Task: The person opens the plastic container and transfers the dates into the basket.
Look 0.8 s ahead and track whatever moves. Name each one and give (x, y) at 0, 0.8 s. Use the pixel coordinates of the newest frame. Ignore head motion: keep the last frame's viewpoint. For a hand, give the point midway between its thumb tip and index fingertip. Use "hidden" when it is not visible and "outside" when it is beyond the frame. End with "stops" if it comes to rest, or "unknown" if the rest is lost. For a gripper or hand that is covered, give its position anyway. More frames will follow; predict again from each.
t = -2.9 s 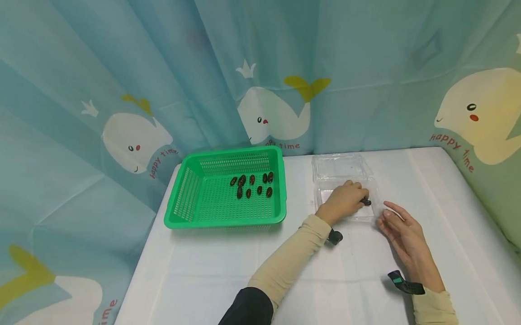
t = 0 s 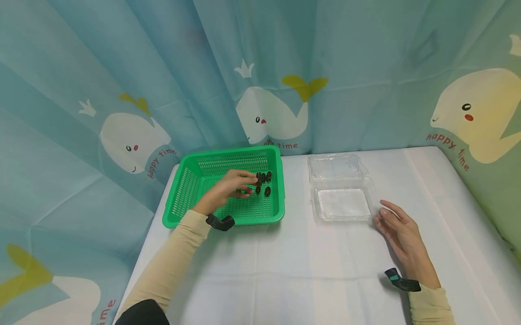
dark brown date: (259, 178) (227, 191)
left hand: (257, 180) (226, 190)

